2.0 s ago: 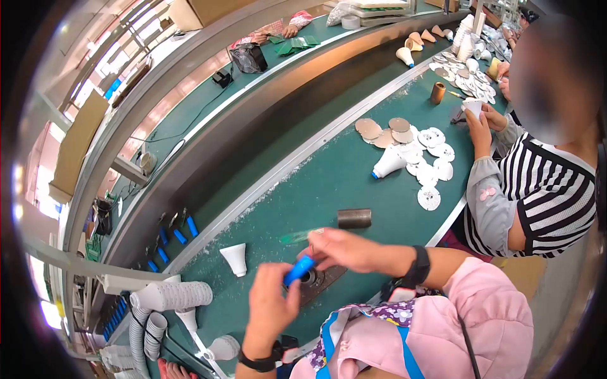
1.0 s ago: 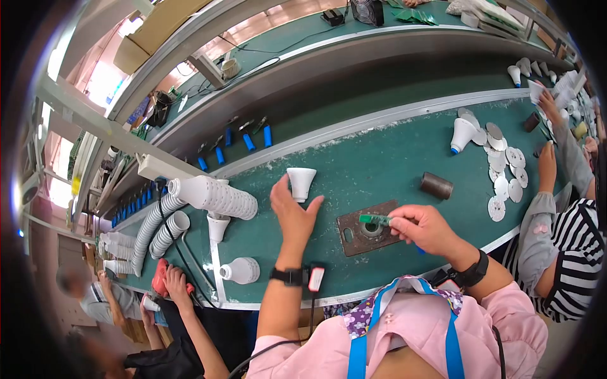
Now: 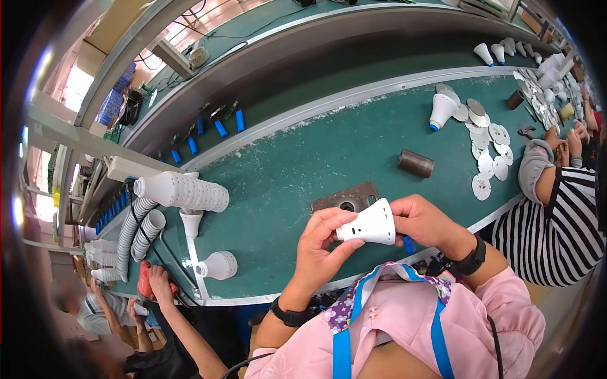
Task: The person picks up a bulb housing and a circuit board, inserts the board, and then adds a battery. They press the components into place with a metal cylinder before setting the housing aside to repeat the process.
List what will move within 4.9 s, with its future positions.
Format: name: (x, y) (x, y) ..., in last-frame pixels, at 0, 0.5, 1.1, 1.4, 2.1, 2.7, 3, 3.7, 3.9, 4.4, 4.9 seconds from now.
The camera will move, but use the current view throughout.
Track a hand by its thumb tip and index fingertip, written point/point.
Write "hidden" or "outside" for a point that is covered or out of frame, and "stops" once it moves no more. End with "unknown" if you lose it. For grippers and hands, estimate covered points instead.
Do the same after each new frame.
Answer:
white bulb housing: (370, 224) (365, 227) (343, 215) (338, 211) (346, 200) (344, 203) (338, 212) (335, 208) (349, 208) (349, 207) (343, 206)
green circuit board with blue battery: (407, 244) (402, 242) (382, 227) (375, 221) (357, 207) (342, 209) (335, 215) (343, 211) stops
dark metal cylinder: (415, 164) (415, 164) (415, 164) (415, 164) (415, 164) (415, 164) (415, 164) (415, 164) (415, 164) (400, 168) (357, 202)
left hand: (359, 242)/(353, 216) (356, 243)/(351, 215) (324, 225)/(326, 218) (314, 220)/(314, 208) (329, 214)/(330, 198) (357, 217)/(346, 199) (355, 219)/(343, 199) (341, 213)/(340, 188) stops
right hand: (380, 218)/(371, 228) (383, 214)/(367, 222) (361, 235)/(356, 223) (385, 213)/(384, 204) (364, 210)/(359, 201) (358, 207)/(358, 200) (355, 211)/(352, 203) (354, 216)/(350, 205) (389, 177)/(383, 148) (395, 181)/(388, 144) (365, 215)/(335, 194)

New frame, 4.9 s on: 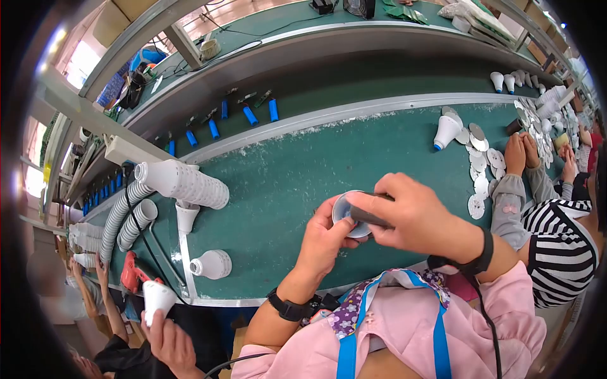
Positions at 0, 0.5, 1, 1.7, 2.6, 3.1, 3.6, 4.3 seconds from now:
white bulb housing: (350, 214) (353, 219) (355, 215) (401, 162) (434, 151) (457, 149) (464, 140) (461, 148)
green circuit board with blue battery: (353, 218) (352, 219) (351, 219) (377, 186) (433, 155) (442, 159) (452, 148) (447, 155)
dark metal cylinder: (372, 210) (370, 201) (406, 184) (408, 207) stops
green circuit board with blue battery: (273, 109) (273, 109) (273, 109) (273, 109) (273, 109) (273, 109) (309, 88) (348, 248)
left hand: (352, 218)/(351, 197) (336, 213)/(350, 197) (332, 215)/(347, 199) (305, 218)/(317, 210) (310, 226)/(313, 217) (289, 158)/(288, 155) (302, 106)/(288, 104) (335, 242)/(330, 232)
right hand: (379, 223)/(356, 200) (374, 215)/(348, 188) (400, 201)/(395, 168) (401, 162)/(396, 141) (429, 158)/(440, 127) (454, 149)/(460, 136) (455, 152)/(463, 134) (356, 235)/(347, 240)

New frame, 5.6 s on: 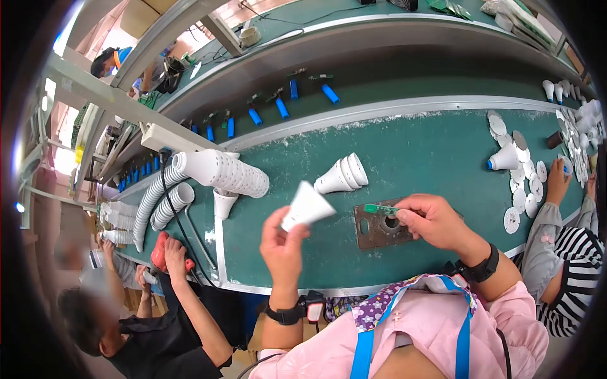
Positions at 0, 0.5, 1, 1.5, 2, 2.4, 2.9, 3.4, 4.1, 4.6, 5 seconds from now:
white bulb housing: (307, 207) (387, 237) (388, 240) (392, 246) (382, 235) (376, 229) (375, 223) (378, 218) (383, 226) (387, 222) (393, 214)
green circuit board with blue battery: (387, 210) (425, 257) (424, 259) (423, 262) (422, 244) (421, 229) (419, 211) (400, 221) (400, 239) (393, 233) (398, 223)
left hand: (300, 223)/(288, 208) (376, 254)/(371, 227) (378, 257)/(374, 230) unknown
right hand: (400, 213)/(394, 214) (398, 239)/(391, 247) (403, 239)/(397, 249) (407, 246)/(394, 249) (397, 250)/(382, 239) (392, 247)/(377, 231) (414, 223)/(416, 215) (416, 234)/(411, 225) (412, 252)/(408, 240) (412, 235)/(406, 229) (422, 220)/(417, 217)

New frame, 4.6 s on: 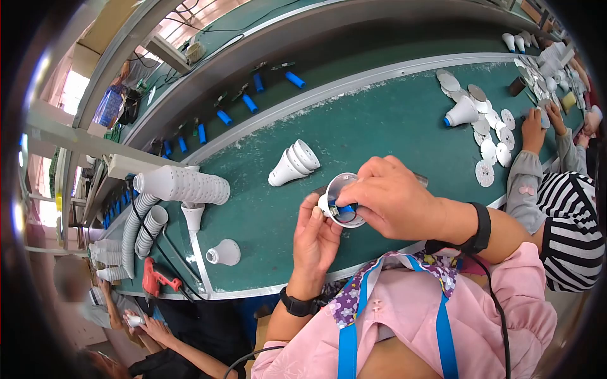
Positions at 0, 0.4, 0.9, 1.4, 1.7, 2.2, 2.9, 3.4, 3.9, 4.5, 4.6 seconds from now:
dark metal cylinder: hidden hidden hidden hidden hidden (401, 171) (356, 187) (343, 187) (399, 167) (410, 160) (410, 160)
white bulb housing: (343, 200) (348, 190) (339, 201) (339, 200) (341, 198) (352, 193) (350, 194) (353, 194) (355, 197) (412, 119) (430, 106)
green circuit board with blue battery: (344, 208) (347, 198) hidden hidden hidden (351, 198) (350, 202) (351, 200) (353, 199) (394, 145) (431, 113)
left hand: (314, 205)/(323, 190) (351, 206)/(338, 174) (355, 209)/(338, 186) (343, 215)/(334, 184) (343, 201)/(340, 175) (342, 199)/(340, 176) (329, 203)/(339, 176) (332, 204)/(339, 179) (276, 138)/(283, 131) (294, 77)/(285, 75) (301, 73)/(289, 66)
right hand: (361, 206)/(350, 200) (368, 189)/(359, 186) (353, 198)/(352, 193) (350, 204)/(350, 197) (356, 202)/(346, 192) (399, 188)/(392, 153) (366, 197)/(335, 179) (365, 200)/(333, 183) (400, 181)/(393, 146) (414, 102)/(414, 86) (421, 98)/(429, 69)

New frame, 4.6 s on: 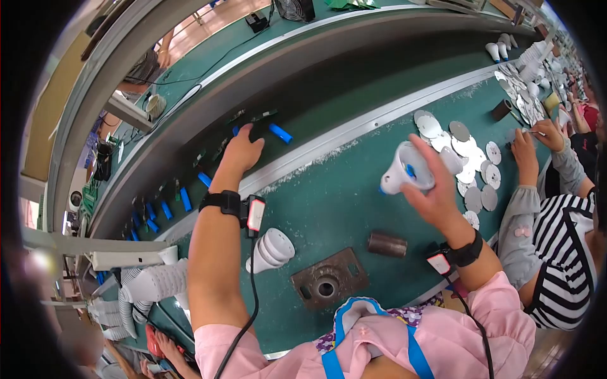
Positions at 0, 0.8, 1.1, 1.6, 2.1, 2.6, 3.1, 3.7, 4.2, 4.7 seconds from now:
white bulb housing: (408, 170) (350, 176) stops
green circuit board with blue battery: (409, 171) (379, 175) stops
green circuit board with blue battery: (279, 133) (346, 191) (336, 261) (332, 285) (318, 291) (368, 314) (369, 321) (364, 319) hidden hidden
white bulb housing: (262, 258) (262, 258) (262, 258) (262, 258) (257, 316) (317, 314) (320, 317) (320, 318) (311, 312) (306, 302)
left hand: (262, 140)/(249, 129) (334, 214)/(340, 183) (318, 282)/(311, 267) (263, 277)/(239, 264) (257, 333)/(236, 316) (309, 332)/(295, 314) (313, 335)/(299, 319) (315, 335)/(303, 317) (292, 322)/(290, 312) (285, 318)/(291, 307)
right hand: (398, 184)/(408, 142) (366, 184)/(359, 194) (344, 260)/(341, 270) (331, 302)/(328, 298) (318, 309)/(316, 307) (324, 321)/(320, 320) (325, 322)/(325, 326) (333, 321)/(324, 324) (325, 331)/(311, 320) (338, 317)/(336, 310)

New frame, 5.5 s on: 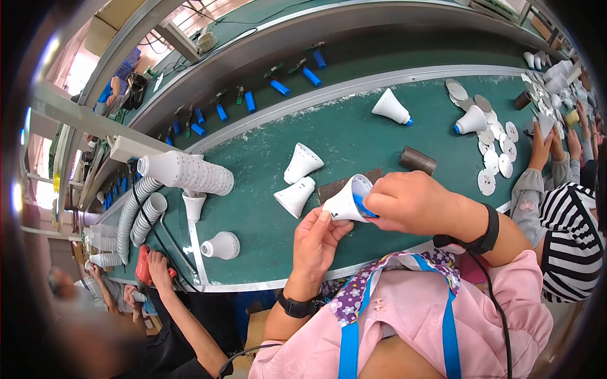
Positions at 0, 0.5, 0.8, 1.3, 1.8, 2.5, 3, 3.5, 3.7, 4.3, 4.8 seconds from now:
dark metal cylinder: (417, 161) (417, 161) (417, 161) (417, 161) (417, 161) (413, 158) (393, 181) (375, 189) (371, 191) (372, 188) (402, 172)
green circuit board with blue battery: (364, 205) (365, 198) (355, 204) (345, 200) (349, 198) (355, 195) (354, 193) (352, 197) (352, 198) (350, 199) (352, 193)
left hand: (324, 212)/(335, 207) (344, 207)/(341, 186) (358, 204)/(350, 183) (363, 205)/(350, 186) (355, 213)/(346, 181) (353, 197)/(355, 177) (351, 195)/(355, 174) (348, 197)/(352, 174) (345, 200)/(353, 176) (344, 201)/(354, 178) (290, 184)/(293, 168)
right hand: (379, 215)/(378, 204) (371, 204)/(371, 189) (370, 194)/(366, 186) (364, 196)/(358, 185) (362, 201)/(361, 189) (413, 177)/(408, 150) (396, 190)/(381, 153) (380, 204)/(352, 175) (376, 207)/(348, 184) (370, 201)/(352, 176) (405, 182)/(405, 157)

